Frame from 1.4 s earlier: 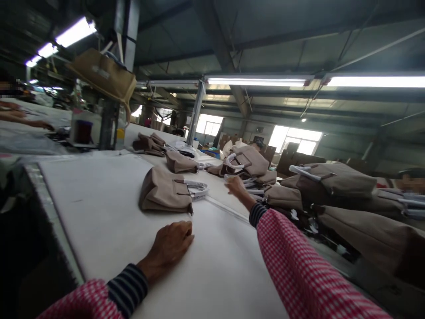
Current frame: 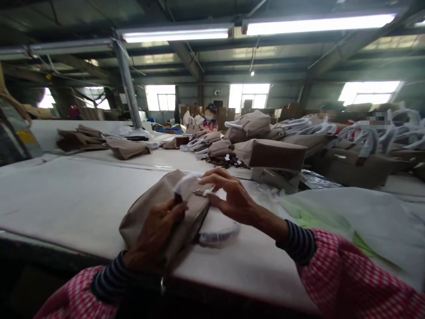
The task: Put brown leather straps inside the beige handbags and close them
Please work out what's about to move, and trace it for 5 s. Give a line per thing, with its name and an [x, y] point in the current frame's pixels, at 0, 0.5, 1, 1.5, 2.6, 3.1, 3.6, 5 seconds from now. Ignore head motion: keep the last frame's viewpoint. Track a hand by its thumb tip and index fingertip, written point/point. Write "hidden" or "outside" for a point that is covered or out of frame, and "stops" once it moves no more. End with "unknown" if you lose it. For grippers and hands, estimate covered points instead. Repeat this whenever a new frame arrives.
beige handbag with wrapped handles: [166, 217] [171, 210] [173, 210] [180, 218] [180, 219] [186, 215] [182, 227] [188, 218]
left hand: [184, 202]/[183, 210] [170, 195]/[166, 182] [179, 189]/[187, 188] [187, 201]/[199, 211] [183, 197]/[189, 199] [195, 239]/[205, 230] [147, 277]/[173, 262] [230, 225]/[233, 214]
right hand: [212, 195]/[202, 192] [193, 224]/[183, 211] [193, 224]/[194, 224] [210, 238]/[214, 240] [200, 221]/[197, 221] [210, 214]/[209, 212] [210, 222]/[214, 223] [216, 215]/[217, 215]

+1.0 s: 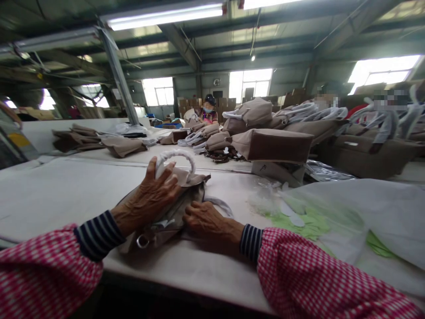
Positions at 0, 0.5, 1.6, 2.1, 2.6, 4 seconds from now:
beige handbag with wrapped handles: [163, 213] [167, 224] [169, 224] [171, 222] [170, 233] [176, 223]
left hand: [170, 189]/[179, 187] [179, 201]/[194, 211] [173, 198]/[181, 199] [185, 245]/[197, 234] [136, 287]/[162, 270] [225, 226]/[229, 214]
right hand: [187, 225]/[189, 225] [204, 241]/[209, 242] [195, 222]/[192, 222] [204, 214]/[203, 213] [206, 222]/[210, 223] [213, 214]/[214, 213]

